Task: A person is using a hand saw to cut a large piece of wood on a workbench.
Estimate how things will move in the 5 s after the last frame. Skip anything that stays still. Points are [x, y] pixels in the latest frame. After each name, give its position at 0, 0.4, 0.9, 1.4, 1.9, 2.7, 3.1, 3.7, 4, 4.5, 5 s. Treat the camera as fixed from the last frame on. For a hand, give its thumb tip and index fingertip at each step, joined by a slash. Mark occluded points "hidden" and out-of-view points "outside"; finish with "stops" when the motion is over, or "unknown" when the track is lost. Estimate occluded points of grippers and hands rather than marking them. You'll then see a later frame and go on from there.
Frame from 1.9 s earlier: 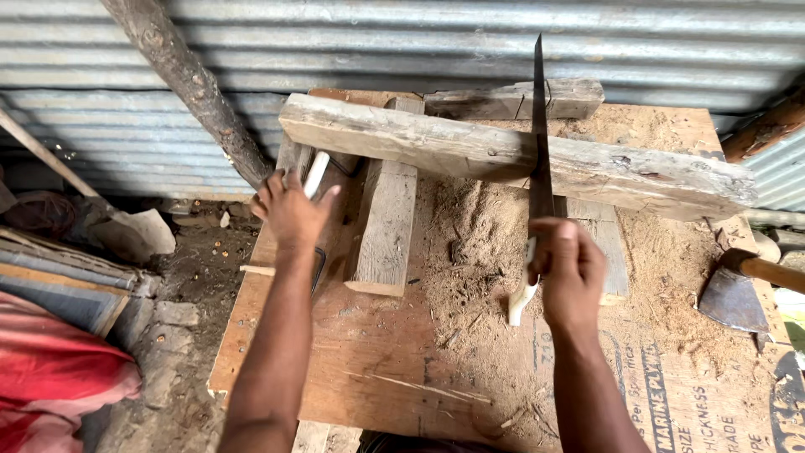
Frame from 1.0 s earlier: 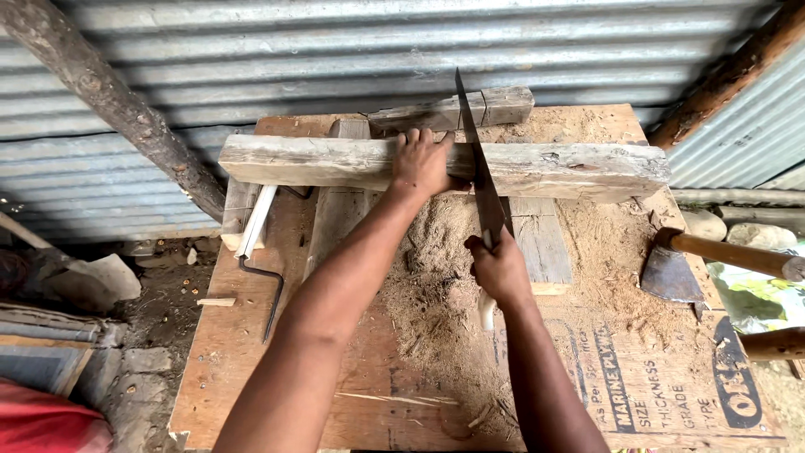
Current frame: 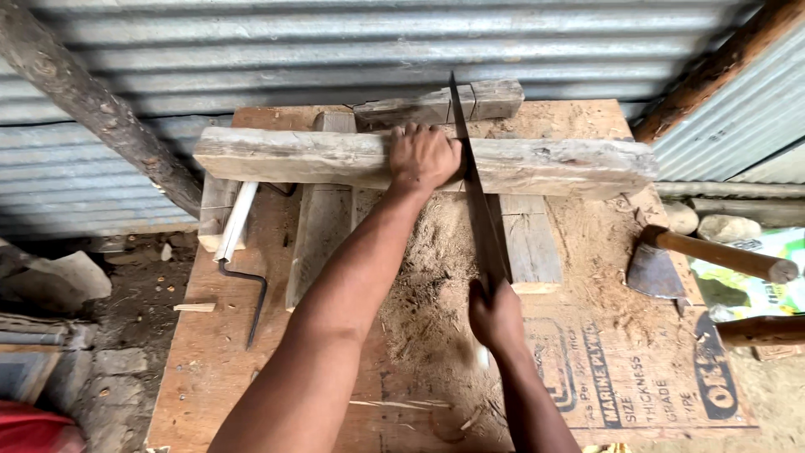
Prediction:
hand saw with white handle: [482, 220] [476, 200] [483, 209] [479, 195] [478, 187] [483, 227] [479, 186] [483, 206] [489, 236] [487, 224] [485, 216]
left hand: [448, 145]/[435, 148] [452, 139]/[434, 151] [456, 129]/[444, 142] [456, 124]/[440, 138] [451, 129]/[438, 144] [451, 118]/[437, 131] [457, 126]/[442, 140] [456, 129]/[441, 143] [457, 136]/[442, 149] [457, 119]/[441, 147] [454, 130]/[443, 145]
right hand: [464, 287]/[468, 294] [470, 250]/[472, 249] [465, 271]/[465, 280] [462, 250]/[464, 254] [462, 236]/[466, 233] [469, 302]/[469, 307] [461, 246]/[462, 250] [468, 265]/[468, 275] [473, 304]/[472, 317] [477, 290]/[476, 312] [467, 282]/[473, 294]

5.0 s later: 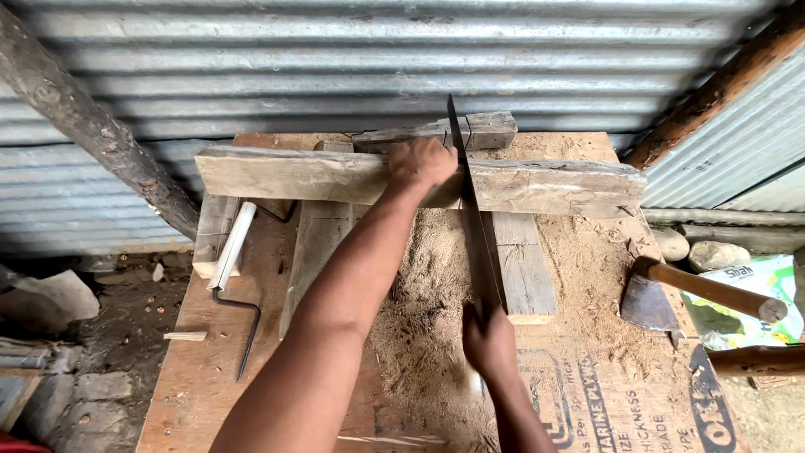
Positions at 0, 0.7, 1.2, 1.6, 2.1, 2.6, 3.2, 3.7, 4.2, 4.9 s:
hand saw with white handle: [478, 242] [480, 246] [480, 255] [477, 220] [474, 209] [474, 210] [474, 212] [472, 212] [473, 215] [475, 230]
right hand: [460, 308]/[465, 320] [467, 313]/[464, 333] [461, 330]/[462, 344] [461, 273]/[458, 276] [457, 261]/[461, 261] [456, 268]/[462, 276] [455, 269]/[460, 271] [462, 268]/[464, 275] [460, 274]/[464, 287] [463, 288]/[459, 305]

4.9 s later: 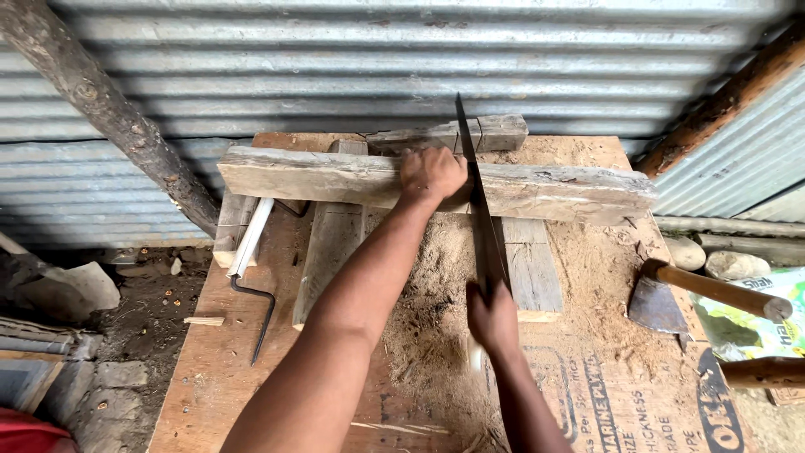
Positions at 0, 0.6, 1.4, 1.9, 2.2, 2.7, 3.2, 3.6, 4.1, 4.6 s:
hand saw with white handle: [484, 229] [484, 224] [493, 259] [483, 239] [483, 248] [480, 262] [480, 268] [479, 264] [477, 250] [480, 257]
long weathered wooden beam: [436, 184] [433, 183] [435, 181] [437, 192] [438, 205] [435, 218] [434, 217] [431, 215] [425, 206] [424, 207]
left hand: [464, 155]/[446, 182] [462, 152]/[447, 176] [460, 160]/[451, 171] [454, 179]/[442, 178] [456, 200]/[444, 185] [456, 229]/[446, 204] [473, 210]/[452, 175] [462, 244]/[437, 186] [460, 209]/[432, 181] [441, 190]/[441, 186]
right hand: [471, 286]/[467, 302] [471, 280]/[471, 295] [484, 328]/[484, 343] [468, 294]/[471, 302] [467, 309]/[466, 320] [465, 326]/[460, 337] [468, 329]/[460, 337] [467, 324]/[453, 337] [469, 313]/[463, 312] [469, 317]/[466, 317]

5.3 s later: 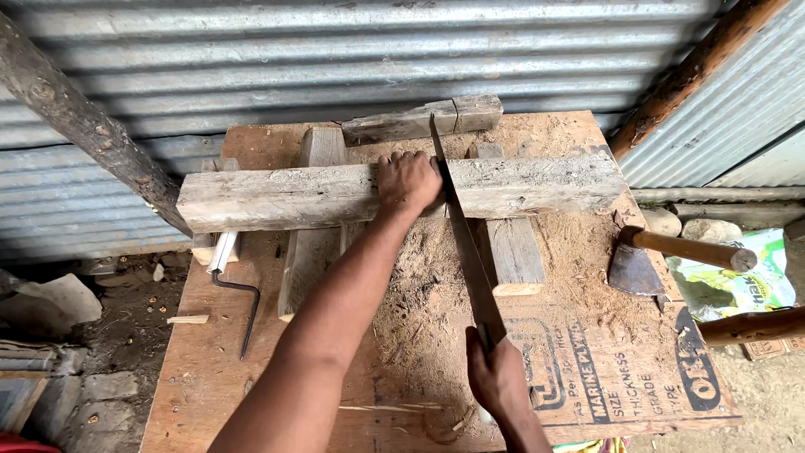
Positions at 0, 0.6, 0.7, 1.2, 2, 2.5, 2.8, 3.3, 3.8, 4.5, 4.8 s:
hand saw with white handle: [470, 262] [467, 263] [464, 250] [466, 264] [457, 207] [463, 227] [461, 256] [456, 219] [459, 211] [457, 242] [463, 234]
left hand: [433, 162]/[421, 169] [438, 163]/[423, 169] [431, 168]/[422, 171] [437, 159]/[422, 172] [425, 162]/[423, 169] [430, 170]/[427, 168] [436, 166]/[424, 173] [423, 174]/[424, 180] [424, 171]/[425, 175] stops
right hand: [471, 334]/[469, 353] [466, 334]/[470, 360] [462, 316]/[462, 334] [464, 337]/[469, 366] [449, 260]/[455, 261] [463, 289]/[467, 295] [461, 331]/[456, 360] [450, 272]/[455, 279] [452, 263]/[457, 263] [449, 310]/[451, 314] [458, 291]/[456, 297]

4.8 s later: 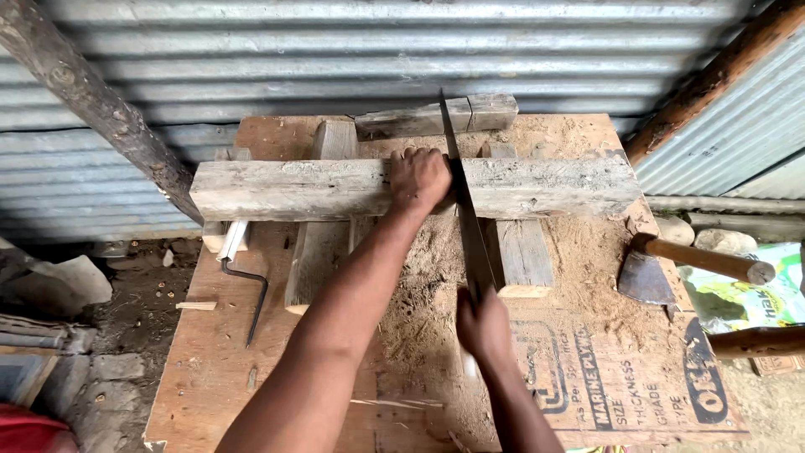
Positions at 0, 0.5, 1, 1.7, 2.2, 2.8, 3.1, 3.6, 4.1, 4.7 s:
hand saw with white handle: [470, 233] [472, 244] [475, 261] [464, 207] [467, 214] [462, 210] [472, 246] [468, 250] [464, 234] [465, 246]
right hand: [463, 290]/[461, 295] [465, 307]/[470, 323] [470, 325]/[466, 347] [455, 251]/[460, 253] [461, 268]/[463, 285] [454, 268]/[458, 275] [468, 309]/[468, 332] [463, 320]/[459, 342] [460, 298]/[470, 279] [458, 321]/[463, 302]

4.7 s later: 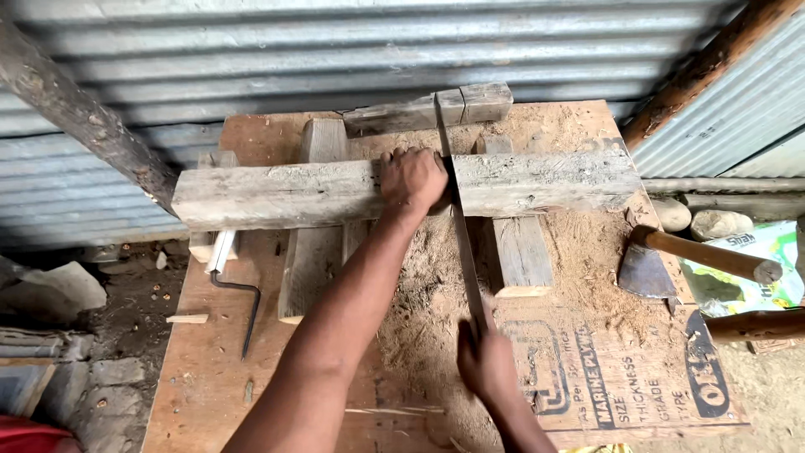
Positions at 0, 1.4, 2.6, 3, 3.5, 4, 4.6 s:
hand saw with white handle: [464, 249] [460, 205] [463, 218] [461, 203] [466, 218] stops
left hand: [434, 159]/[432, 172] [427, 166]/[427, 175] [427, 161]/[431, 172] [426, 162]/[428, 170] [431, 158]/[429, 166] [429, 163]/[429, 171] [427, 162]/[419, 156]
right hand: [458, 327]/[464, 307] [455, 262]/[460, 273] [459, 283]/[460, 271] [450, 258]/[457, 260] [451, 276]/[462, 283] [457, 271]/[460, 266] [456, 269]/[457, 275]

